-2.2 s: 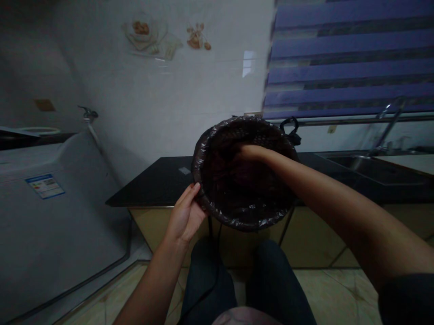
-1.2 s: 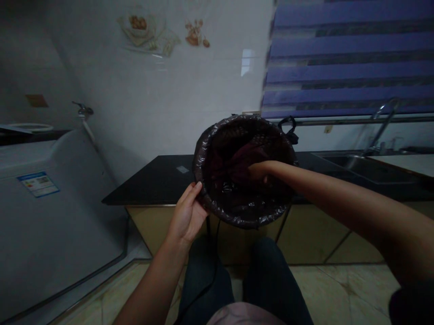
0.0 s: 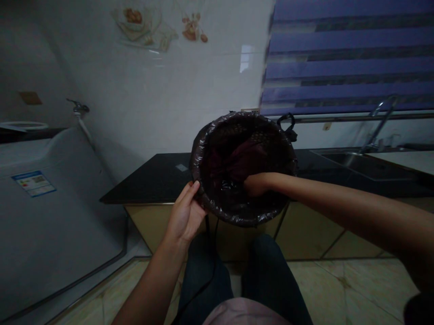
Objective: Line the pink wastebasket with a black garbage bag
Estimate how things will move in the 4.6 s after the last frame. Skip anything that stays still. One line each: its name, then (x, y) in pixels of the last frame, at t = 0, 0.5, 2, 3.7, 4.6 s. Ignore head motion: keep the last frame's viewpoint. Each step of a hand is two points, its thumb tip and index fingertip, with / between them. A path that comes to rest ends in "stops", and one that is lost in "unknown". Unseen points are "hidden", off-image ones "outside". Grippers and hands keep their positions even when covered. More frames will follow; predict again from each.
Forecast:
right hand: (248, 195)/(249, 194) (236, 198)/(234, 196) (210, 185)/(209, 187) (217, 151)/(214, 149) unknown

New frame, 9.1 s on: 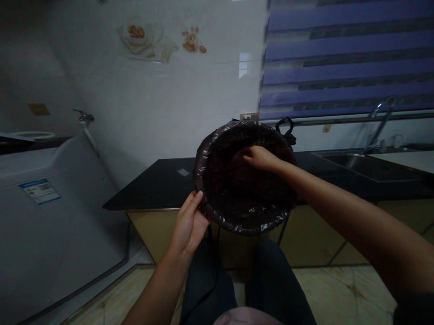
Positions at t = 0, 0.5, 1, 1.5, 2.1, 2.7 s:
pink wastebasket: (245, 179) (245, 179) (245, 178) (242, 177) (241, 175) (228, 161)
black garbage bag: (245, 179) (245, 179) (245, 178) (242, 177) (241, 175) (228, 158)
left hand: (204, 191)/(205, 188) (204, 190)/(204, 188) (202, 189)/(203, 188) (200, 189)/(202, 185) (197, 184)/(199, 181) (183, 163)/(188, 162)
right hand: (245, 154)/(238, 152) (245, 149)/(238, 145) (249, 143)/(242, 137) (255, 148)/(246, 137) (260, 216)/(253, 207) (275, 161)/(272, 161)

